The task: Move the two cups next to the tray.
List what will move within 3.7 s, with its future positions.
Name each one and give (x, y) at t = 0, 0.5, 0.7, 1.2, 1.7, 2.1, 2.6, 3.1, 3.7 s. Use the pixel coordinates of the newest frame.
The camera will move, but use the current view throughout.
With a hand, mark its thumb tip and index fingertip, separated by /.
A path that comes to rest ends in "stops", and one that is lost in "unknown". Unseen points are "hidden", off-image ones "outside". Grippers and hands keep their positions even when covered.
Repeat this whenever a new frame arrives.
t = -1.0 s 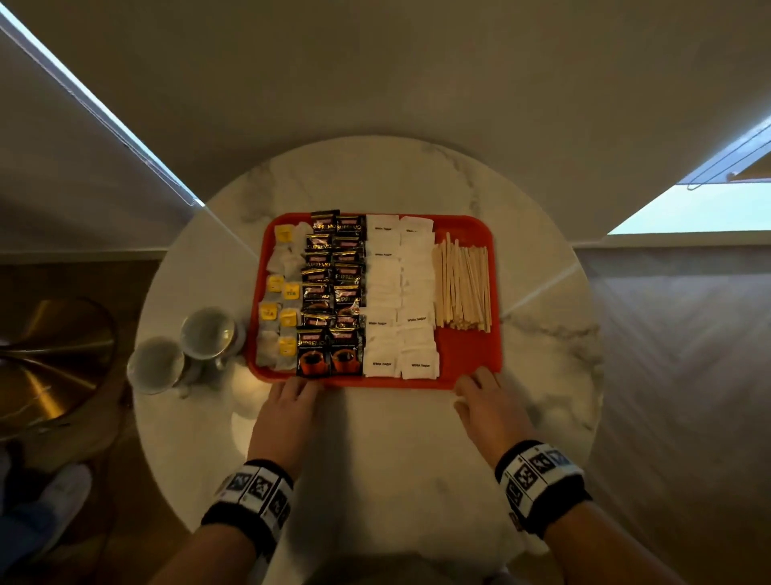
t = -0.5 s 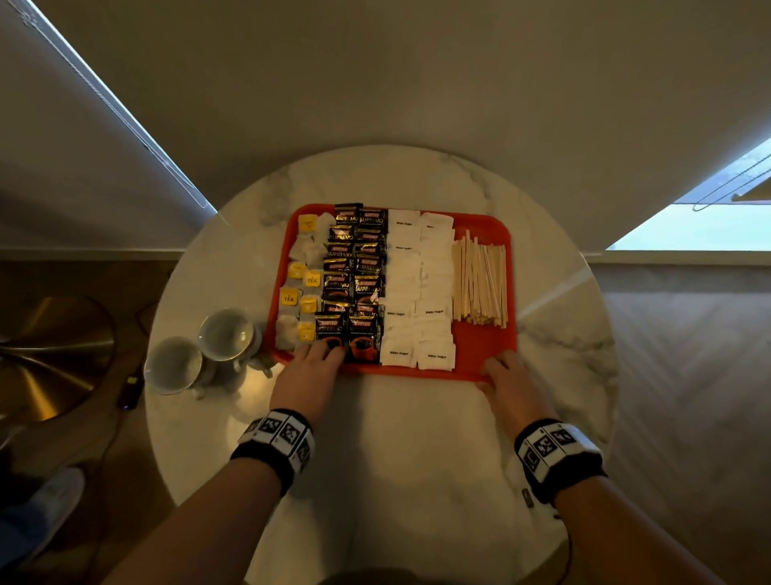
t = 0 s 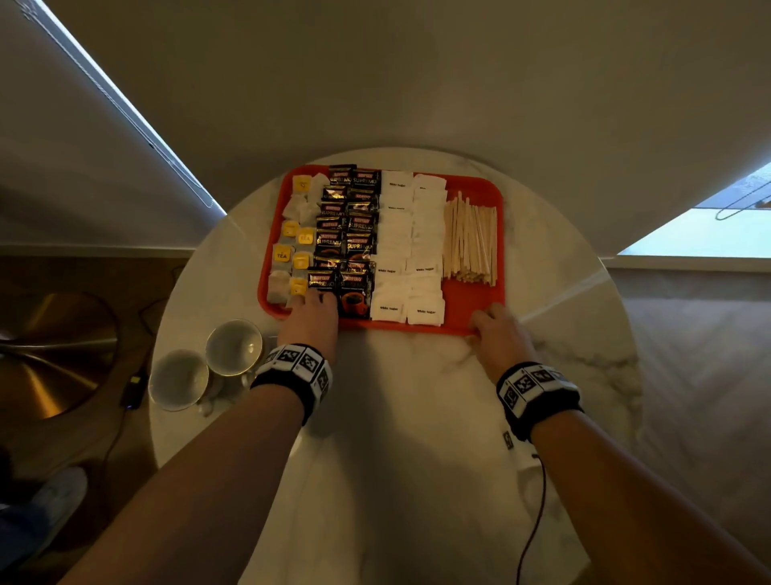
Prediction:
red tray of sachets and stirrers: (383, 248) (366, 246) stops
white cup: (181, 381) (181, 381) (181, 381) (181, 381) (181, 381) (179, 383) (201, 374) (387, 352) (541, 245)
white cup: (236, 350) (236, 350) (236, 350) (236, 350) (236, 350) (234, 350) (263, 354) (460, 344) (587, 254)
left hand: (320, 324)/(326, 297) (315, 325)/(318, 300) (325, 348)/(326, 329) (276, 436)/(276, 440) (209, 416)/(195, 419) (203, 400)/(219, 414) (218, 398)/(227, 417) (385, 385)/(381, 400) (533, 271)/(535, 287)
right hand: (471, 336)/(472, 332) (459, 344)/(457, 330) (449, 392)/(449, 383) (412, 491)/(421, 489) (312, 453)/(322, 444) (231, 385)/(259, 380) (279, 376)/(284, 378) (470, 377)/(472, 385) (591, 281)/(595, 290)

